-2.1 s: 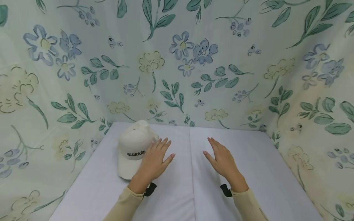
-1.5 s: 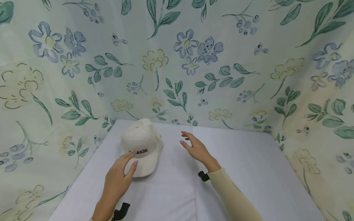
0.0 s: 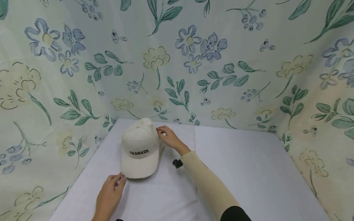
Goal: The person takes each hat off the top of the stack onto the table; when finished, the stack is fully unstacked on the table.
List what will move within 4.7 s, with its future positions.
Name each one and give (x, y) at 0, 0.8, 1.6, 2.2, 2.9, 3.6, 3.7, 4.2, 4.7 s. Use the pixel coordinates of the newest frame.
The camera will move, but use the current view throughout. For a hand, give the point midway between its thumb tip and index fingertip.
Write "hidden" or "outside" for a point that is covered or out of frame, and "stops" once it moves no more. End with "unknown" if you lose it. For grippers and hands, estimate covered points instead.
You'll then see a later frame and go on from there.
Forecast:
cream COLORADO baseball cap: (140, 148) (140, 148) (141, 148) (140, 147) (140, 144) (141, 139) (141, 139) (150, 133) (168, 133)
left hand: (125, 176) (127, 174) (125, 173) (126, 171) (125, 168) (127, 164) (127, 163) (136, 157) (154, 156)
right hand: (159, 131) (159, 133) (157, 137) (157, 136) (159, 133) (161, 126) (161, 124) (172, 118) (191, 120)

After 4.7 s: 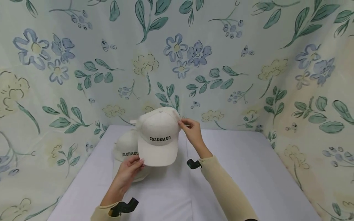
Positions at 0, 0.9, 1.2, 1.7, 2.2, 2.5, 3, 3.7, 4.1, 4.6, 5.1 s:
cream COLORADO baseball cap: (159, 136) (184, 135) (192, 138) (207, 142) (219, 143) (226, 144) (238, 146) (245, 148) (247, 151) (248, 152) (247, 153)
left hand: (146, 159) (173, 158) (180, 160) (195, 165) (207, 165) (215, 165) (226, 167) (233, 170) (236, 172) stops
right hand: (181, 122) (207, 122) (215, 126) (231, 131) (243, 132) (251, 133) (264, 137) (272, 138) (274, 141) (274, 144) (273, 145)

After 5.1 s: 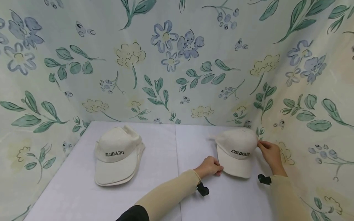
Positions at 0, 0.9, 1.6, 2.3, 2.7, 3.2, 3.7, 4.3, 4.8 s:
left hand: (225, 170) (225, 171) (225, 170) (216, 158) (205, 156) (184, 157) (169, 157) (155, 159) (142, 159)
right hand: (262, 142) (259, 144) (259, 142) (258, 134) (247, 133) (225, 134) (206, 136) (191, 138) (180, 136)

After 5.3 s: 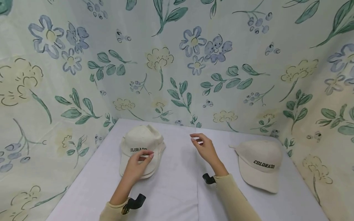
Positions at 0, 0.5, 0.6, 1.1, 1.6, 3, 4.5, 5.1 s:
left hand: (155, 155) (148, 156) (146, 156) (133, 159) (125, 164) stops
right hand: (194, 137) (186, 135) (184, 135) (173, 132) (167, 130) (160, 136) (160, 135) (160, 133)

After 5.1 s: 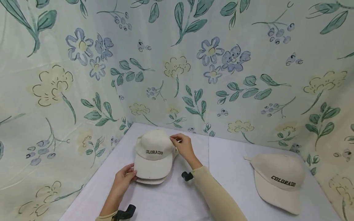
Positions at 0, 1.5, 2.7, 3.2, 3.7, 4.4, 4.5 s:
off-white COLORADO baseball cap: (154, 152) (176, 143) (207, 146) (214, 148) (221, 151) (227, 155) (227, 156)
left hand: (137, 169) (159, 159) (189, 160) (195, 161) (202, 163) (207, 167) (208, 168)
right hand: (173, 138) (196, 128) (230, 132) (238, 134) (245, 138) (251, 144) (251, 145)

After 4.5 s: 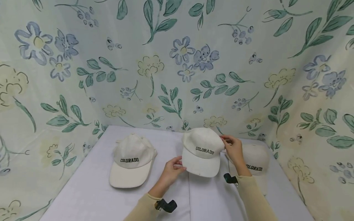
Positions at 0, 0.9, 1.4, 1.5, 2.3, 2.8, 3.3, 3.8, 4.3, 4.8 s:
off-white COLORADO baseball cap: (203, 150) (207, 156) (210, 157) (210, 158) (211, 160) (211, 162) stops
left hand: (186, 164) (192, 169) (195, 171) (196, 171) (198, 174) (199, 175) (198, 173) (190, 166) (160, 165) (123, 157)
right hand: (224, 138) (227, 144) (230, 145) (231, 145) (231, 148) (231, 151) (231, 151) (228, 142) (215, 134) (196, 134)

